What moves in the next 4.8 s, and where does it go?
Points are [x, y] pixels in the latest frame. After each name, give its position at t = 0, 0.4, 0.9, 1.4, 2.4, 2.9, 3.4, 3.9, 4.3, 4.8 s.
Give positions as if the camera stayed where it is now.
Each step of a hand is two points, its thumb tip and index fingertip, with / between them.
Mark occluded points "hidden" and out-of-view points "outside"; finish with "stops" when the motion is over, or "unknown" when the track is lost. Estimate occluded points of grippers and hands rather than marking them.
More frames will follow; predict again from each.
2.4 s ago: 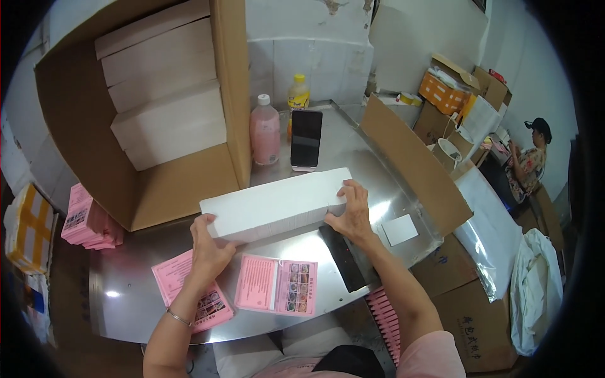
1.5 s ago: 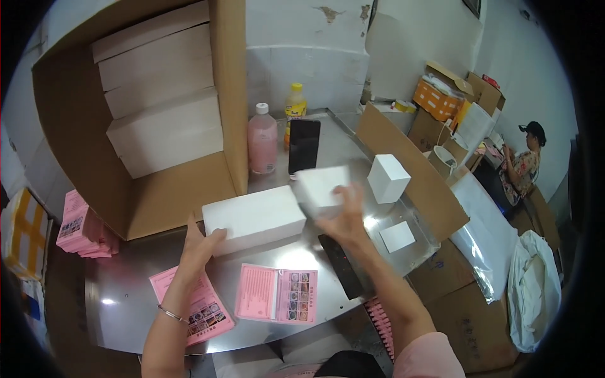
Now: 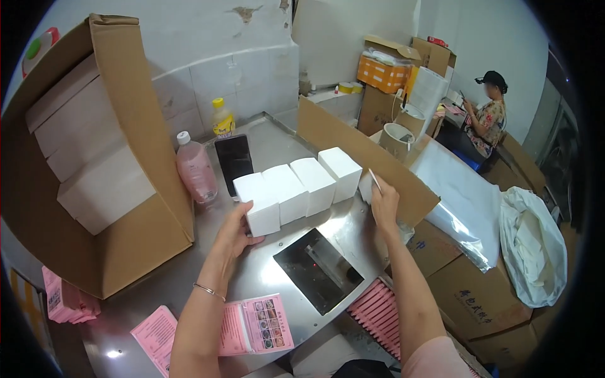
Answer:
white tissue stack: [340, 172] [372, 214] [361, 219] stops
white tissue stack: [314, 184] [340, 206] [341, 199] stops
white tissue stack: [286, 194] [311, 195] [322, 181] stops
white tissue stack: [257, 203] [288, 185] [305, 163] stops
pink printed tissue sleeve: [253, 325] [253, 325] [253, 325] [248, 316] [289, 312] [300, 272] [337, 269] hidden hidden hidden
pink printed tissue sleeve: [161, 340] [161, 340] [161, 340] [161, 340] [161, 340] [161, 340] [175, 336] [269, 317] [274, 297] [273, 310]
thin bunch of white tissues: [370, 185] [391, 230] [405, 186] [368, 204] [337, 227] hidden hidden hidden hidden hidden
thin bunch of white tissues: hidden hidden hidden hidden hidden hidden [370, 200] [366, 205] [291, 279] hidden
left hand: [249, 202]/[255, 205] [281, 186]/[279, 191] [283, 244]/[275, 219] [263, 330]/[243, 317] [286, 329]/[279, 310] [274, 342]/[271, 318] [174, 348]/[165, 334] [266, 336]/[263, 327] [295, 326]/[273, 297] [290, 327]/[267, 310]
right hand: [373, 187]/[370, 179] [386, 235]/[383, 233] [399, 211]/[399, 194] [359, 219]/[359, 208] [345, 245]/[339, 227] [298, 275]/[295, 265] [362, 215]/[364, 205] [362, 230]/[359, 213] [284, 313]/[277, 304] [361, 213]/[363, 210]

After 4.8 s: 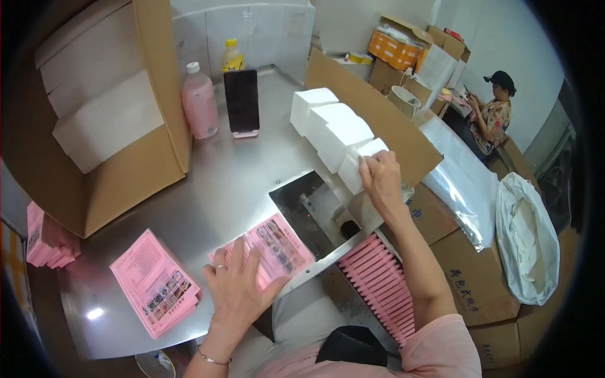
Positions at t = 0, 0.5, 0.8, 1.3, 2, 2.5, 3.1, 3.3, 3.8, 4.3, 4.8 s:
pink printed tissue sleeve: [262, 254] [269, 258] [264, 253] [304, 224] [341, 229] hidden hidden hidden hidden hidden hidden
pink printed tissue sleeve: [155, 283] [155, 283] [155, 283] [155, 283] [274, 254] [255, 247] [251, 252] [259, 254] [266, 258] [312, 226] [312, 226]
pink printed tissue sleeve: hidden hidden hidden hidden [155, 286] [155, 286] [155, 286] [155, 286] [155, 286] [155, 286] [216, 263]
thin bunch of white tissues: [370, 149] [364, 155] [273, 274] hidden hidden hidden hidden hidden hidden hidden hidden
thin bunch of white tissues: hidden hidden hidden hidden [368, 157] [267, 242] hidden hidden hidden hidden hidden
thin bunch of white tissues: hidden hidden hidden hidden hidden hidden [365, 156] [366, 156] [272, 252] hidden hidden
left hand: [278, 278]/[255, 255] [276, 276]/[257, 256] [268, 286]/[257, 252] [251, 307]/[258, 284] [267, 283]/[268, 255] [273, 272]/[253, 242] [274, 269]/[252, 252] [272, 278]/[249, 262] [273, 287]/[256, 246] [204, 306]/[202, 295] [206, 279]/[204, 266]
right hand: [361, 164]/[364, 162] [367, 167]/[365, 158] [298, 266]/[284, 251] [315, 219]/[316, 219] [358, 183]/[356, 168] [285, 254]/[274, 241] [358, 169]/[361, 168] [362, 170]/[361, 167] [272, 272]/[260, 257] [330, 208]/[327, 198] [359, 174]/[362, 169]

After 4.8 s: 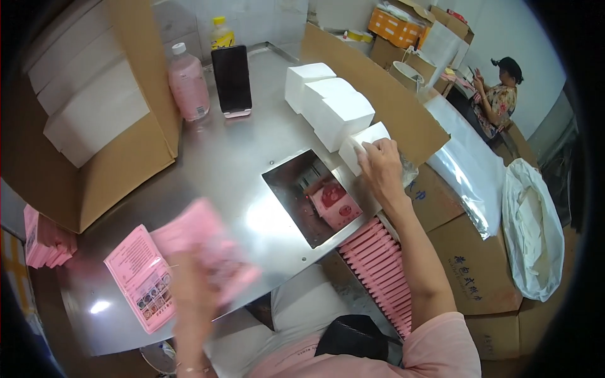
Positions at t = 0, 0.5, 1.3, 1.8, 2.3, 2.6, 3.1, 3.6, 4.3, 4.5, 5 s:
pink printed tissue sleeve: [205, 251] [278, 252] [258, 243] [271, 248] [301, 207] [329, 198] hidden hidden hidden hidden hidden
pink printed tissue sleeve: [142, 278] [142, 278] [142, 278] [142, 278] [142, 278] [146, 272] [267, 243] [249, 237] [267, 244] [257, 242] [302, 206]
thin bunch of white tissues: [369, 136] [353, 144] hidden hidden hidden hidden hidden hidden hidden hidden hidden
thin bunch of white tissues: hidden hidden [368, 141] [275, 248] hidden hidden hidden hidden hidden hidden hidden
thin bunch of white tissues: hidden hidden hidden hidden hidden [369, 141] [264, 245] hidden hidden hidden hidden
thin bunch of white tissues: hidden hidden hidden hidden hidden hidden hidden hidden [344, 152] [269, 273] hidden
left hand: [197, 268]/[194, 254] [276, 269]/[263, 257] [279, 258]/[256, 233] [270, 278]/[261, 244] [248, 292]/[251, 269] [146, 288]/[138, 279] [276, 282]/[268, 250] [260, 263]/[241, 232] [267, 271]/[259, 246] [251, 279]/[236, 237] [245, 295]/[245, 269]
right hand: [360, 152]/[363, 147] [354, 172]/[350, 150] [357, 158]/[361, 150] [298, 251]/[285, 233] [313, 204]/[314, 202] [357, 158]/[360, 152] [289, 253]/[282, 232] [314, 198]/[321, 185] [354, 179]/[345, 161] [284, 299]/[257, 289] [315, 214]/[315, 210]

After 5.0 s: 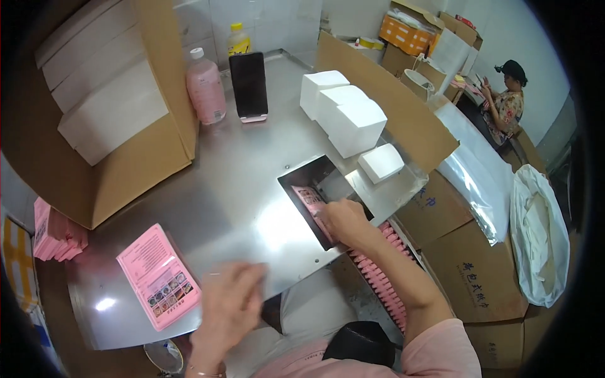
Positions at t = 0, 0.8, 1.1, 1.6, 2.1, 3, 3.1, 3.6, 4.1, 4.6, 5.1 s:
pink printed tissue sleeve: [159, 276] [286, 244] [281, 234] [277, 241] [290, 248] [343, 207] [343, 207] hidden hidden hidden hidden
pink printed tissue sleeve: hidden [161, 275] [161, 275] [161, 275] [161, 275] [161, 275] [151, 261] [152, 260] [259, 243] [268, 219] [265, 245]
thin bunch of white tissues: hidden hidden hidden [373, 164] [285, 251] hidden hidden hidden hidden hidden hidden
thin bunch of white tissues: hidden hidden hidden hidden hidden [383, 163] [408, 98] [355, 113] [360, 110] hidden hidden
left hand: [258, 294]/[259, 268] [283, 280]/[272, 239] [285, 265]/[264, 227] [280, 263]/[261, 241] [285, 277]/[281, 235] [169, 277]/[139, 242] [144, 271]/[128, 253] [150, 270]/[147, 270] [273, 256]/[268, 254] [271, 261]/[245, 220] [267, 264]/[250, 239]
right hand: [327, 219]/[327, 215] [304, 243]/[292, 228] [284, 253]/[278, 243] [372, 171]/[374, 169] [288, 266]/[276, 251] [380, 173]/[382, 169] [400, 122]/[399, 113] [355, 126]/[353, 119] [364, 126]/[363, 113] [255, 245]/[249, 234] [330, 146]/[343, 123]

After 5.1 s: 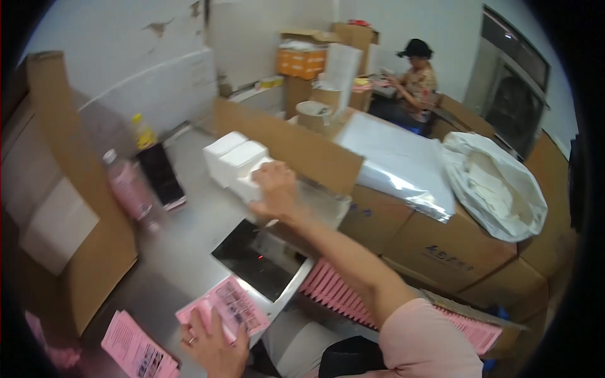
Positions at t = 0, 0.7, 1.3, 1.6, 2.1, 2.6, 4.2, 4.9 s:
white tissue stack: [259, 183] [283, 198] stops
pink printed tissue sleeve: [223, 313] [229, 311] [229, 278] [261, 270] [261, 270] hidden hidden hidden
pink printed tissue sleeve: [138, 349] [138, 349] [138, 349] [138, 349] [134, 343] [229, 309] [249, 317] [250, 262]
left hand: [234, 327]/[209, 311] [245, 325]/[221, 313] [243, 327]/[222, 293] [193, 356]/[189, 345] [155, 352]/[142, 339] [240, 322]/[232, 317] [256, 339]/[241, 316] [226, 352]/[213, 335]
right hand: [251, 204]/[256, 179] [284, 202]/[283, 194] [236, 283]/[227, 273] [267, 253]/[268, 247] [286, 189]/[288, 184] [287, 191]/[284, 184] [261, 271]/[249, 258] [261, 271]/[254, 261]

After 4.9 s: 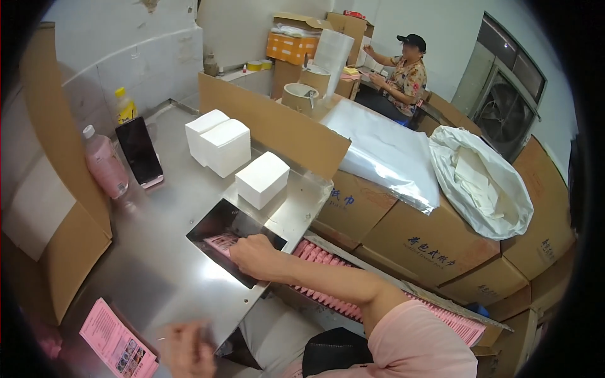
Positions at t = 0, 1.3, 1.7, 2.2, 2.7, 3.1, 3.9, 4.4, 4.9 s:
pink printed tissue sleeve: [117, 342] [200, 293] [200, 294] [205, 292] [199, 287] [198, 282] [210, 234] [211, 246] [256, 237]
thin bunch of white tissues: hidden hidden [266, 168] [263, 166] [187, 281] [189, 283] hidden hidden hidden
left hand: [203, 342]/[189, 323] [224, 324]/[184, 298] [215, 311]/[191, 291] [223, 311]/[197, 297] [218, 321]/[192, 288] [207, 314]/[182, 292] [229, 331]/[220, 314] [221, 338]/[216, 326] [127, 359]/[116, 351]
right hand: [238, 257]/[230, 246] [212, 309]/[202, 298] [246, 197]/[252, 179] [266, 181]/[266, 178] [204, 304]/[181, 288] [208, 291]/[181, 278] [226, 253]/[226, 249] [225, 259]/[229, 259] [260, 188]/[263, 183]

